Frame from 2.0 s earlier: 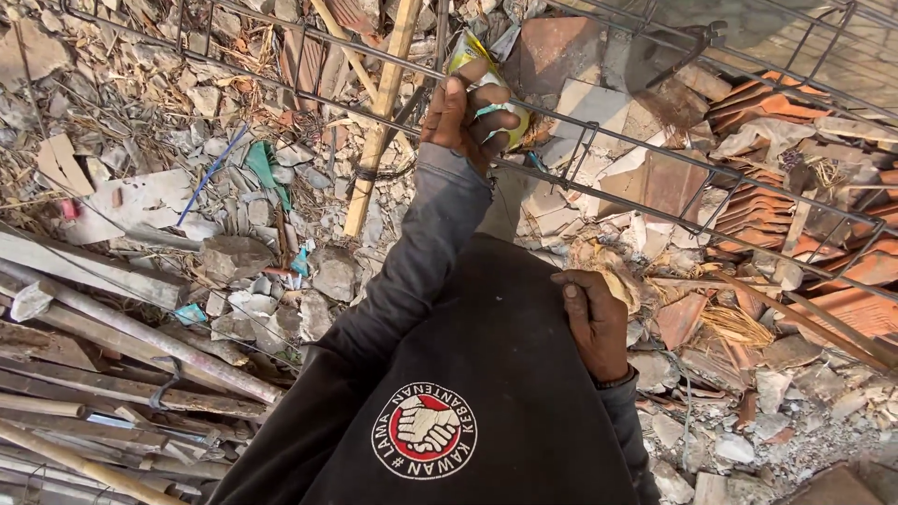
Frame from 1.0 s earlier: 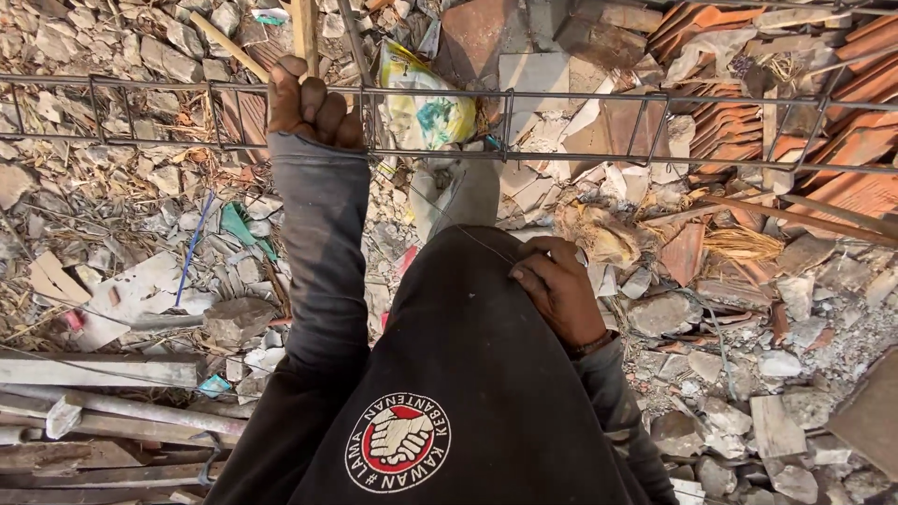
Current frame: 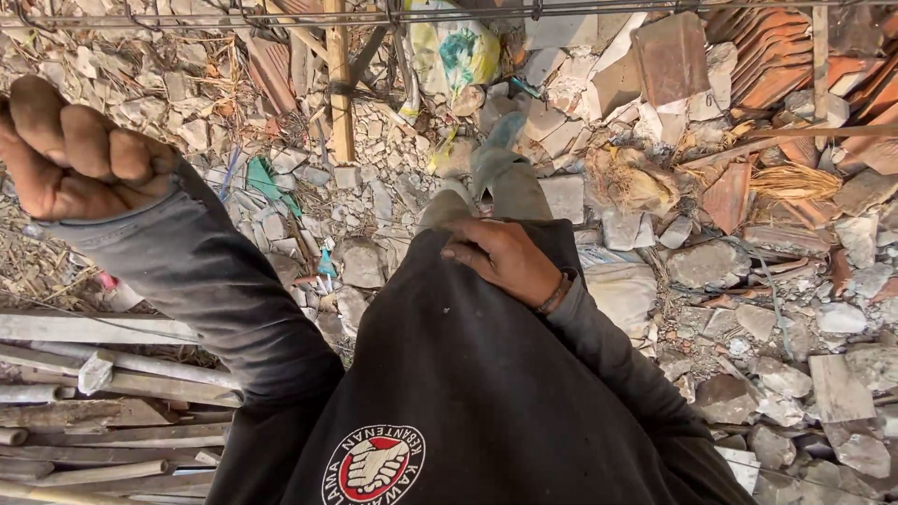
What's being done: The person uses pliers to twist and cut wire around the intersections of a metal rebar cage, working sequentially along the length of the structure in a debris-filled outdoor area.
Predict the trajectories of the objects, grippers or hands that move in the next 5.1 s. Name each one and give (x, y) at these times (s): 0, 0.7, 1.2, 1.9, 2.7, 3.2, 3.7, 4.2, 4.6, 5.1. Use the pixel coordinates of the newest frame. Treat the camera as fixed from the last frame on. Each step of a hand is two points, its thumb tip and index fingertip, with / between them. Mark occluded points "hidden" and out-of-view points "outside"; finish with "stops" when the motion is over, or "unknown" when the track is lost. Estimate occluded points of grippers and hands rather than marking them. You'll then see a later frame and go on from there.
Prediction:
thin tie wire: (309, 224) (294, 212) (283, 202) (396, 190) hidden hidden hidden (403, 255) (463, 238) (513, 225)
left hand: (1, 124)/(25, 133) (59, 213)/(41, 228) (82, 154)/(96, 130) (382, 168)/(379, 166) (309, 125)/(322, 133) (253, 175)/(261, 172) (222, 127)/(223, 118) (73, 100)/(82, 83) (171, 63)/(223, 21) (443, 51)/(465, 31)
right hand: (446, 254)/(444, 228) (438, 252)/(433, 243) (437, 240)/(418, 228) (448, 219)/(414, 196) (491, 226)/(462, 240) (510, 248)/(505, 252) (542, 234)/(540, 224) (575, 289)/(563, 282) (669, 203)/(650, 212) (545, 255)/(545, 262)

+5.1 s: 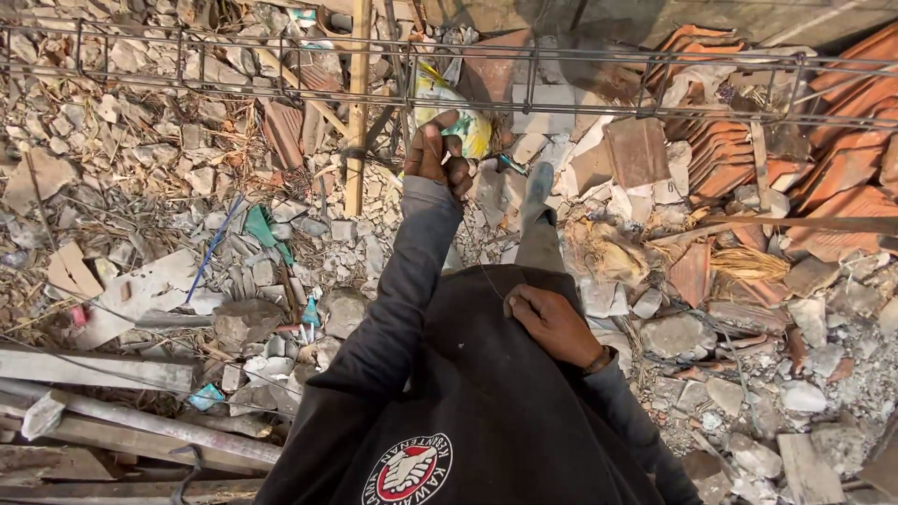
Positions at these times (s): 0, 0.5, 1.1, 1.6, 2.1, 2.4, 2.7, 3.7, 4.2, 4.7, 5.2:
thin tie wire: (484, 274) (443, 256) (475, 193) (490, 163) (488, 163) (479, 159) (466, 155) (467, 147) (473, 151) (478, 150) (472, 132)
left hand: (432, 132)/(450, 121) (295, 105)/(295, 86) (250, 183)/(254, 176) (479, 178)/(480, 175) (495, 176)/(493, 173) (483, 174)/(477, 174) (470, 171)/(466, 172) (470, 158)/(465, 164) (474, 162)/(472, 163) (478, 160)/(476, 160) (476, 148)/(464, 141)
right hand: (513, 304)/(513, 312) (496, 291)/(498, 299) (498, 239)/(497, 234) (504, 148)/(505, 144) (495, 130)/(493, 132) (476, 128)/(477, 130) (471, 146)/(473, 141) (475, 156)/(472, 130) (484, 150)/(483, 142) (480, 139)/(481, 133) (478, 146)/(478, 128)

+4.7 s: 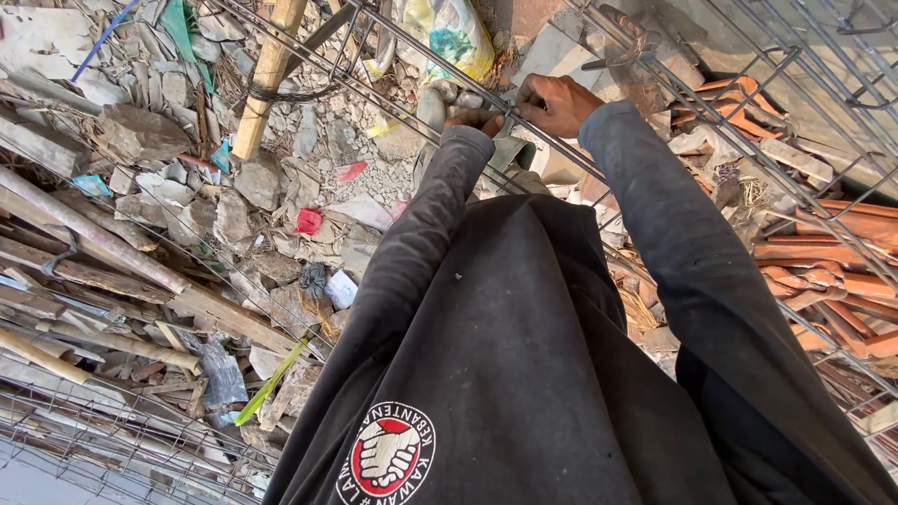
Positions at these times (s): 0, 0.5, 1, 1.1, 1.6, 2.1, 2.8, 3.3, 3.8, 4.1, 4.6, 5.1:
metal pincer pliers: (617, 49) (617, 49) (617, 49) (617, 49) (617, 49) (617, 49) (742, 88) (733, 188) (614, 192) (622, 113) (628, 105) (625, 122)
thin tie wire: (509, 115) (517, 104) hidden hidden hidden (543, 134) (570, 114) (581, 113) (606, 121) (631, 110) stops
left hand: (501, 121)/(499, 117) (509, 121)/(500, 98) (587, 55)/(587, 51) (619, 58)/(623, 49) (417, 85)/(403, 78) (531, 158)/(527, 147) (573, 125)/(566, 114) (582, 127)/(575, 114) (603, 124)/(596, 115) (615, 125)/(613, 113) (629, 121)/(624, 111) (626, 123)/(622, 111)
right hand: (520, 114)/(525, 102) (516, 134)/(528, 112) (523, 137)/(523, 128) (525, 129)/(528, 119) (561, 133)/(550, 105) (675, 27)/(694, 12) (740, 80)/(771, 77) (744, 174)/(723, 163) (690, 199)/(667, 181) (737, 96)/(674, 81) (733, 66)/(654, 79) (686, 115)/(661, 88)

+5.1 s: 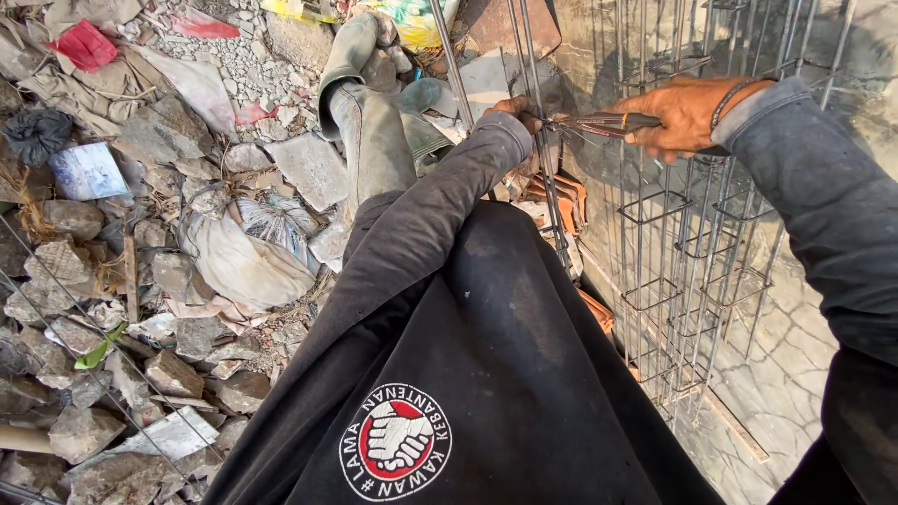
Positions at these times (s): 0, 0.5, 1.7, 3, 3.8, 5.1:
metal pincer pliers: (603, 123) (601, 136) (589, 166) (601, 167) (620, 170) (613, 138)
left hand: (535, 129)/(535, 117) (531, 126)/(532, 114) (527, 125)/(529, 115) (543, 126)/(542, 112) (592, 152)/(581, 177) (593, 105)/(626, 121)
right hand: (632, 142)/(612, 113) (621, 157)/(606, 125) (613, 202)/(633, 163) (612, 200)/(627, 176) (643, 162)/(626, 210) (649, 174)/(652, 123)

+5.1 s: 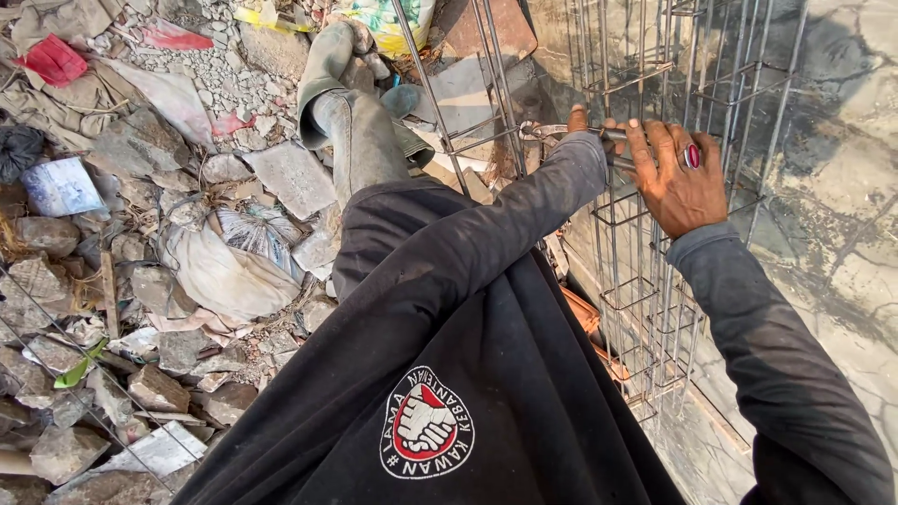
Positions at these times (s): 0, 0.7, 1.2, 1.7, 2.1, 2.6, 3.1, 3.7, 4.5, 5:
metal pincer pliers: (596, 140) (597, 159) (600, 157) (605, 163) (593, 148) (583, 144) (585, 146) (599, 170) (742, 363) (662, 305)
thin tie wire: hidden hidden hidden hidden hidden hidden hidden hidden (676, 166) (597, 163)
left hand: (576, 110)/(607, 126) (566, 117)/(591, 128) (566, 131)/(585, 132) (567, 120)/(585, 141) (567, 113)/(592, 134) (561, 115)/(586, 131) (562, 105)/(577, 119) (588, 130)/(599, 147) (696, 178)/(678, 172) (600, 178)/(571, 185)
right hand: (632, 173)/(636, 124) (615, 151)/(622, 177) (661, 160)/(642, 151) (675, 203)/(679, 160) (603, 183)/(610, 137) (592, 165)/(622, 150) (621, 133)/(632, 157) (624, 174)/(607, 204) (645, 306)/(664, 305) (649, 291)/(656, 290)

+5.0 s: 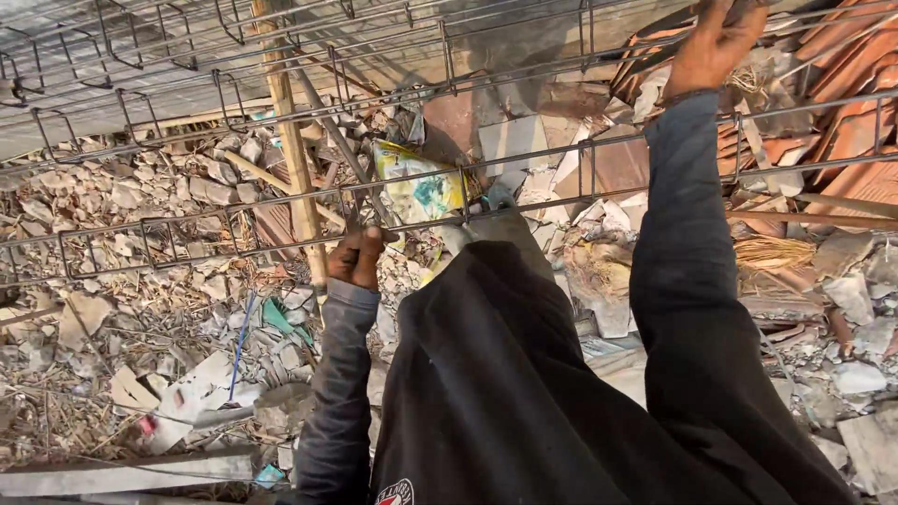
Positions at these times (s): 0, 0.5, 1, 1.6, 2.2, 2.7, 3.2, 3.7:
metal pincer pliers: (681, 35) (588, 85) stops
thin tie wire: (362, 227) (401, 223) (405, 223) (416, 217) (408, 219) (398, 231) (410, 228) (397, 231)
left hand: (371, 227)/(387, 236) (385, 219)/(401, 234) (374, 223)/(393, 241) (394, 217)/(398, 218) (407, 230)/(408, 228) (381, 225)/(370, 230) (398, 223)/(389, 229) (402, 239)/(395, 245)
right hand: outside (437, 182)/(422, 173) (414, 197)/(410, 191) (422, 212)/(416, 224) (401, 206)/(417, 196) (414, 219)/(421, 207) (431, 226)/(423, 220) (399, 210)/(398, 203)

